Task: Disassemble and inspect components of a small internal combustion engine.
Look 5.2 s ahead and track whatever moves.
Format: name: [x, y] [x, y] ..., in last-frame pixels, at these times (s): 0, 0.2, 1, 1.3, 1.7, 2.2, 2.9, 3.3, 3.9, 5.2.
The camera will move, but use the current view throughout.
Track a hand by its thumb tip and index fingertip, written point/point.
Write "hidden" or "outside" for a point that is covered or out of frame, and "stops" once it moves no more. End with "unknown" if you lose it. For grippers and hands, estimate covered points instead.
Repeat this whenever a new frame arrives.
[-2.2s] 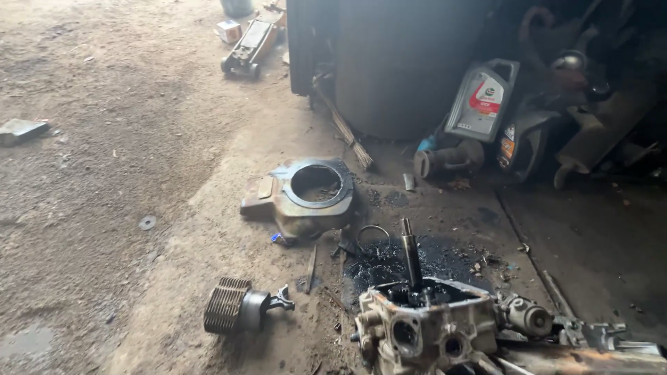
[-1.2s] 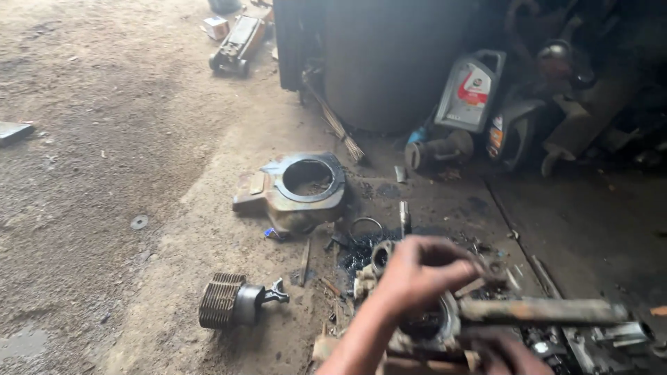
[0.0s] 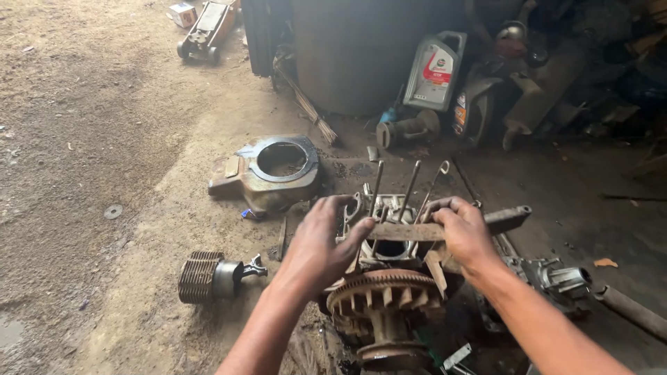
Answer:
engine block with rusty flywheel and bracket: [388, 266] [390, 277] [390, 277] [394, 273] [388, 290] [390, 275] [393, 271] [390, 271] [397, 275] [382, 266]
left hand: [370, 224]/[343, 201] [355, 241]/[330, 218] [398, 363]/[391, 363] [399, 354]/[390, 349] [405, 366]/[395, 357] [395, 360]/[374, 371] [398, 349]/[361, 346] [392, 353]/[362, 348] [394, 357]/[362, 351] [393, 365]/[346, 348]
right hand: [439, 214]/[429, 214] [464, 237]/[460, 234] [497, 340]/[499, 310] [523, 339]/[524, 311] outside outside/[567, 364] [503, 364]/[511, 347] [532, 360]/[544, 349] outside/[537, 358] [544, 324]/[551, 298]

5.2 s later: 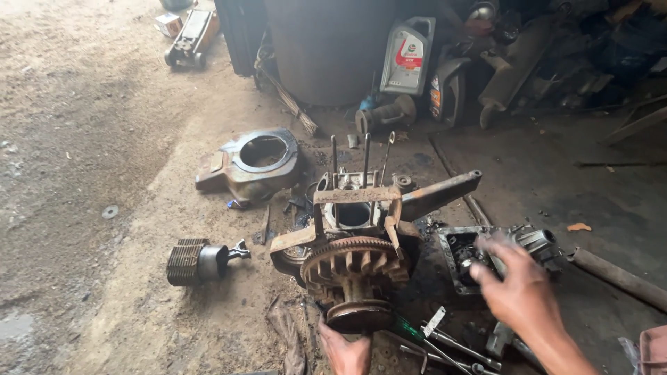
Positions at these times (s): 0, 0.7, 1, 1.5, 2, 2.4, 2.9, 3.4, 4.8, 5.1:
short flat metal bar: [434, 321] [434, 321] [434, 321] [434, 321] [434, 321] [434, 321] [441, 317] hidden [328, 228] [327, 211]
left hand: [361, 327]/[317, 315] [442, 318]/[413, 280] [369, 239]/[364, 218] [256, 216]/[242, 207] [275, 224]/[263, 205] [276, 233]/[264, 212] [280, 232]/[259, 198] [289, 233]/[268, 204] [284, 232]/[267, 208] [283, 231]/[267, 207]
right hand: [478, 267]/[483, 243] [601, 190]/[542, 200] [440, 313]/[449, 293] [423, 366]/[416, 331] [437, 366]/[445, 348] [451, 330]/[468, 326] [461, 341]/[465, 327] [497, 333]/[491, 316] [376, 246]/[380, 236] [387, 225]/[387, 222]

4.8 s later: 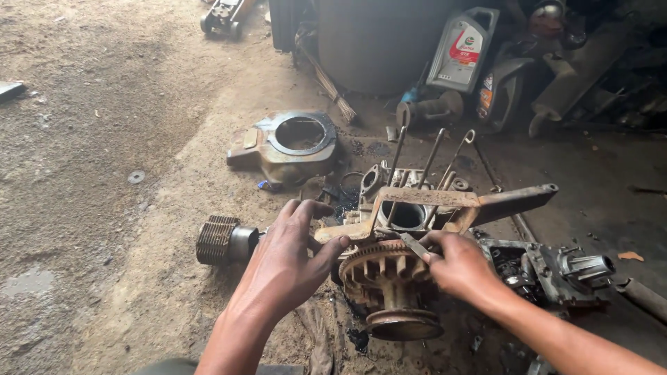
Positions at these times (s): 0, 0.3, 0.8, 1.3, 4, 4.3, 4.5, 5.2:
short flat metal bar: [416, 247] [408, 224] [395, 224] hidden hidden hidden hidden hidden
right hand: [424, 257]/[425, 246] [436, 235]/[433, 231] [432, 233]/[412, 215] [412, 219]/[399, 218] [621, 308]/[621, 315] [594, 321]/[593, 330] [577, 326]/[573, 335] [506, 347]/[485, 298]

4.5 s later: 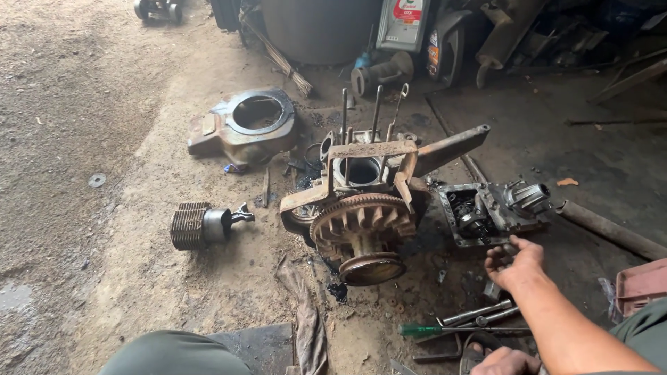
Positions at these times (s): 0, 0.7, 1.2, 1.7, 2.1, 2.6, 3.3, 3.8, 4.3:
left hand: [542, 365]/[532, 373] [405, 187]/[389, 163] [327, 199]/[330, 199] [337, 216]/[345, 211] [311, 216]/[309, 216] [284, 220]/[292, 176] [288, 200]/[307, 172] [288, 203]/[292, 193] [308, 218]/[296, 193]
right hand: [513, 238]/[509, 246] [435, 246]/[419, 213] [440, 228]/[429, 200] [436, 232]/[426, 203] [437, 231]/[426, 204] [438, 235]/[431, 210] [441, 232]/[434, 207] [469, 220]/[449, 186] [455, 228]/[448, 198]

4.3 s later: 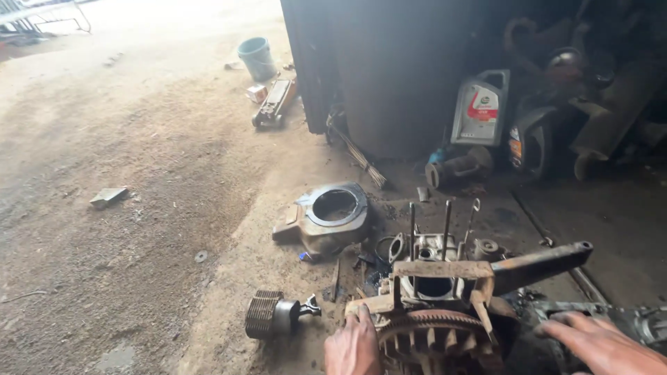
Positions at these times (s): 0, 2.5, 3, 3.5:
left hand: [365, 337]/[354, 305] [375, 330]/[353, 315] [383, 328]/[368, 316] outside

